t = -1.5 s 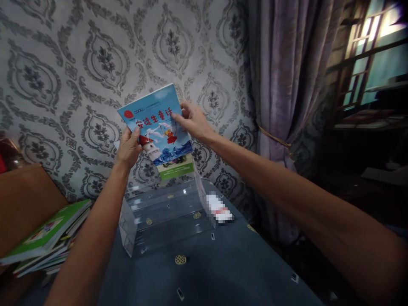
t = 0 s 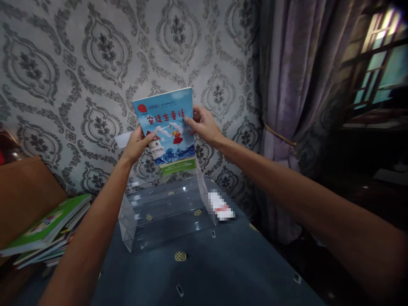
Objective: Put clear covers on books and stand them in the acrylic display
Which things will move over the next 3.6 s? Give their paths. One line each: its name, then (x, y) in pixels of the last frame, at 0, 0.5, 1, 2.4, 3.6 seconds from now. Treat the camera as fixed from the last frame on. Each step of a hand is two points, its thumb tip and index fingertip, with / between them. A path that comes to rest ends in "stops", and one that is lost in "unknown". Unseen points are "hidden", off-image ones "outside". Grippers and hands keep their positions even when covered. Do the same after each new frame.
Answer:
blue Andersen fairy tales book: (168, 130) (169, 130) (167, 131) (169, 135) (172, 147)
left hand: (157, 133)/(155, 125) (158, 132)/(156, 126) (156, 131)/(153, 126) (159, 137)/(154, 131) (165, 153)/(161, 158)
right hand: (182, 117)/(184, 115) (182, 120)/(185, 115) (185, 136)/(187, 132) (184, 139)/(188, 135) (190, 145)/(188, 147)

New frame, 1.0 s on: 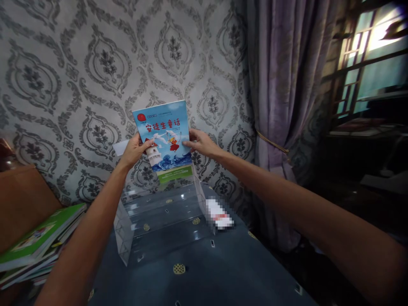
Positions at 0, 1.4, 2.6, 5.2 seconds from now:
blue Andersen fairy tales book: (165, 139) (167, 143) (170, 155) (168, 154)
left hand: (154, 140)/(151, 135) (157, 146)/(152, 140) (162, 161)/(159, 165) unknown
right hand: (182, 144)/(184, 141) (182, 147)/(185, 143) (187, 153)/(185, 155) (201, 167)/(197, 171)

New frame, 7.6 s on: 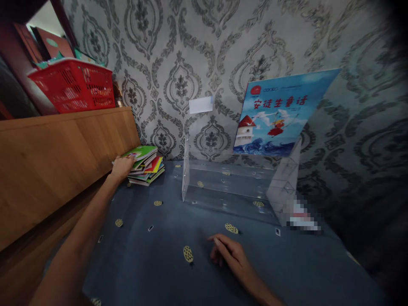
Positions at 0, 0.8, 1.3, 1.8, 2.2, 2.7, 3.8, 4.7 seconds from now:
green Journey to the West book: (138, 154) (138, 156) (137, 156) (137, 156) (136, 157) (136, 154) (142, 174) (164, 225)
left hand: (136, 160)/(132, 161) (131, 158)/(122, 160) unknown
right hand: (215, 238)/(206, 245) (214, 237)/(206, 245) (213, 238)/(206, 247) (213, 239)/(206, 249) (213, 240)/(206, 249) stops

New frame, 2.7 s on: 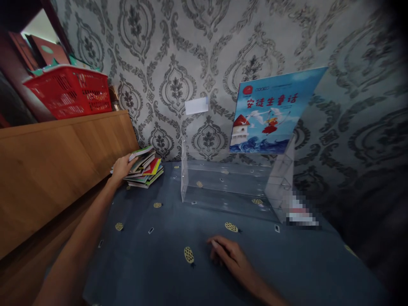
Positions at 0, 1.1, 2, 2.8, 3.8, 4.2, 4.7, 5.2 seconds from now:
green Journey to the West book: (134, 157) (140, 176) (163, 226) (187, 240) (211, 245) (212, 244) (209, 242) (210, 237)
left hand: (136, 158)/(134, 159) (147, 192)/(151, 182) (185, 253)/(178, 243) (164, 217)/(159, 211) (213, 236)/(211, 219) (197, 224)/(196, 213) (215, 286)/(217, 246) (211, 270)/(212, 251)
right hand: (212, 240)/(206, 250) (211, 242)/(208, 254) (210, 244)/(206, 252) (222, 233)/(216, 229) (226, 236)/(219, 227) (230, 234)/(222, 225) (230, 234)/(222, 225) (232, 229)/(224, 226)

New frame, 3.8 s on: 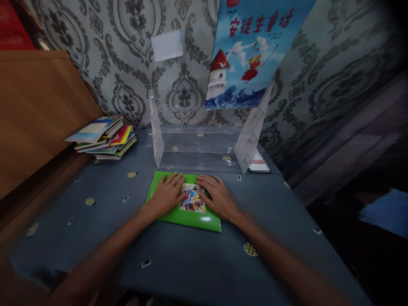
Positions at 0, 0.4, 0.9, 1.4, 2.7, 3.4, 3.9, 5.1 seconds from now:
green Journey to the West book: (185, 200) (186, 199) (183, 199) (183, 194) (184, 190) (184, 204) (187, 205) (188, 206)
left hand: (187, 192)/(185, 179) (172, 186)/(171, 176) (187, 230)/(189, 200) (184, 220)/(185, 205) (157, 170)/(160, 180) (172, 192)/(166, 183) (175, 194)/(170, 186) (179, 180)/(180, 174)
right hand: (198, 191)/(192, 184) (201, 188)/(195, 182) (201, 188)/(195, 182) (203, 184)/(196, 183) (208, 188)/(198, 191) (202, 187)/(202, 177) (205, 187)/(204, 176) (204, 186)/(199, 179)

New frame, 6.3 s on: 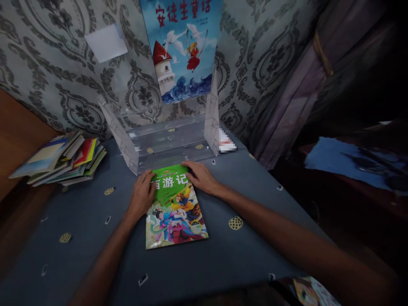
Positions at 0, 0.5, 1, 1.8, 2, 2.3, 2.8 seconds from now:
green Journey to the West book: (174, 205) (175, 205) (175, 205) (169, 206) (151, 216) (146, 216) (146, 215)
left hand: (154, 181)/(157, 175) (153, 179)/(155, 174) (161, 176)/(164, 173) (189, 188)/(189, 173) (175, 206)/(186, 189) (177, 200)/(180, 188) (177, 195)/(178, 188)
right hand: (187, 173)/(179, 164) (186, 175)/(179, 166) (190, 170)/(181, 164) (189, 169)/(181, 166) (186, 173)/(179, 173) stops

